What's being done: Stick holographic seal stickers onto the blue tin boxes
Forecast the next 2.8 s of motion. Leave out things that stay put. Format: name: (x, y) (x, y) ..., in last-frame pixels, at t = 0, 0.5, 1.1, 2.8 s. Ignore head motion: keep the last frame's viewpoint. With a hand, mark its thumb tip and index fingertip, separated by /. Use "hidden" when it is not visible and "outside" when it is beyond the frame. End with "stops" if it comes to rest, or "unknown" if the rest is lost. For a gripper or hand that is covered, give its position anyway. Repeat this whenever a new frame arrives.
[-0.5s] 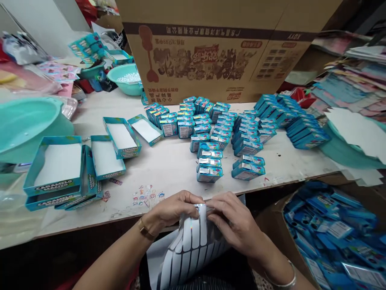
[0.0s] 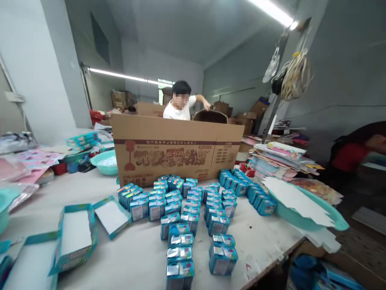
holographic seal sticker: outside outside (189, 269) (176, 229)

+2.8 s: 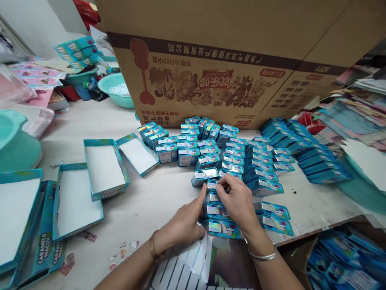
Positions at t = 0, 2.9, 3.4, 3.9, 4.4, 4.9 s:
bunch of three blue tins: (291, 142) (288, 146) (293, 153) (270, 158) (151, 209) (155, 226)
right hand: (221, 184)/(219, 188) (285, 151)/(283, 136) (290, 159)/(287, 138) (243, 186)/(234, 146) (125, 232)/(142, 182) (149, 234)/(168, 208)

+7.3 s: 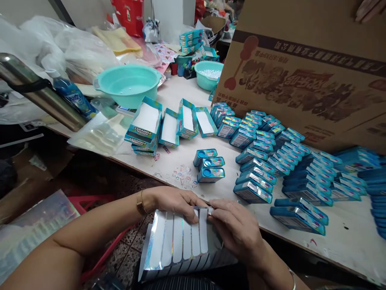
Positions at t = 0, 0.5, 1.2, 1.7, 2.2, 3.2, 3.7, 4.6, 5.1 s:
holographic sticker sheet: (184, 243) (188, 223) (192, 203) (197, 205) (197, 212) (185, 246) (181, 238) (179, 234) (191, 226)
holographic seal sticker: (203, 230) (213, 186) (204, 161) (209, 161) (210, 162) (213, 161) stops
holographic seal sticker: hidden hidden hidden hidden hidden (201, 226) (201, 221) (200, 216) (212, 196)
right hand: (214, 216)/(208, 216) (224, 180)/(225, 186) (211, 157)/(213, 163) (214, 157)/(215, 161) (215, 158)/(215, 162) (207, 211)/(202, 205) (209, 209)/(205, 210) (213, 205)/(204, 205) (226, 192)/(224, 194)

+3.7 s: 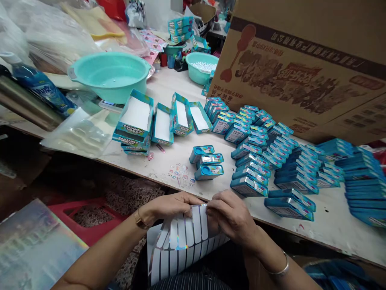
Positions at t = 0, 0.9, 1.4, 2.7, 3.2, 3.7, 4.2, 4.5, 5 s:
holographic sticker sheet: (184, 242) (181, 238) (191, 225) (195, 222) (195, 249) (201, 263) (189, 252) (186, 245) (180, 240)
holographic seal sticker: (204, 222) (202, 217) (215, 197) (209, 171) stops
holographic seal sticker: hidden hidden hidden hidden (213, 229) (224, 248) (221, 237) (216, 228) (211, 223)
left hand: (188, 219)/(209, 219) (187, 213)/(208, 209) (184, 205)/(194, 188) (200, 200)/(199, 170) (191, 225)/(214, 212) (211, 251)/(225, 237) (209, 237)/(225, 226) (205, 230)/(224, 222) (199, 224)/(215, 218)
right hand: (211, 208)/(207, 210) (214, 204)/(205, 205) (228, 191)/(226, 193) (216, 165)/(213, 160) (219, 214)/(214, 210) (231, 237)/(227, 225) (230, 222)/(226, 223) (223, 215)/(222, 218) (221, 210)/(216, 214)

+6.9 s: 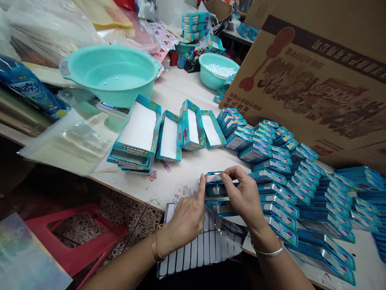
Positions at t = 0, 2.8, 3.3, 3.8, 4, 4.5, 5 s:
holographic sticker sheet: (202, 242) hidden (246, 234) outside (229, 285) (221, 274) (230, 284)
bunch of three blue tins: hidden outside outside outside (236, 232) (236, 219) (235, 215)
holographic seal sticker: (215, 178) (244, 162) (244, 162) hidden hidden hidden hidden
right hand: (223, 174)/(223, 180) outside (382, 250)/outside outside (239, 257)/(244, 202) (226, 218)/(247, 193) (225, 217)/(246, 193)

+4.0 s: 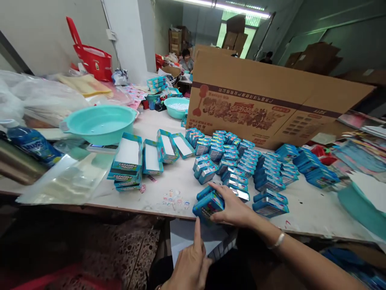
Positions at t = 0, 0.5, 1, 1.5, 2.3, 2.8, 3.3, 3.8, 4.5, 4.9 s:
holographic sticker sheet: (217, 248) (208, 240) (217, 246) (203, 241) (223, 267) (228, 273) (224, 271) (216, 266) (221, 253) (219, 249)
bunch of three blue tins: (209, 203) (211, 198) (209, 195) (204, 191) stops
holographic seal sticker: hidden hidden hidden hidden (237, 247) (252, 255) (250, 255) (253, 245) (209, 204) (211, 199)
left hand: (206, 261)/(197, 219) (206, 227)/(200, 194) (218, 231)/(203, 204) (196, 207)/(199, 190) (232, 247)/(240, 237) (244, 263)/(255, 256) (242, 258)/(255, 252) (221, 249)/(231, 242) (215, 246)/(200, 217) (217, 234)/(200, 208)
right hand: (213, 217)/(209, 181) (203, 199)/(213, 178) (200, 197)/(212, 178) (208, 201)/(211, 182) (250, 227)/(244, 214) (258, 241)/(248, 242) (262, 246)/(247, 243) (262, 238)/(256, 243) (217, 196)/(221, 192) (216, 195)/(220, 191)

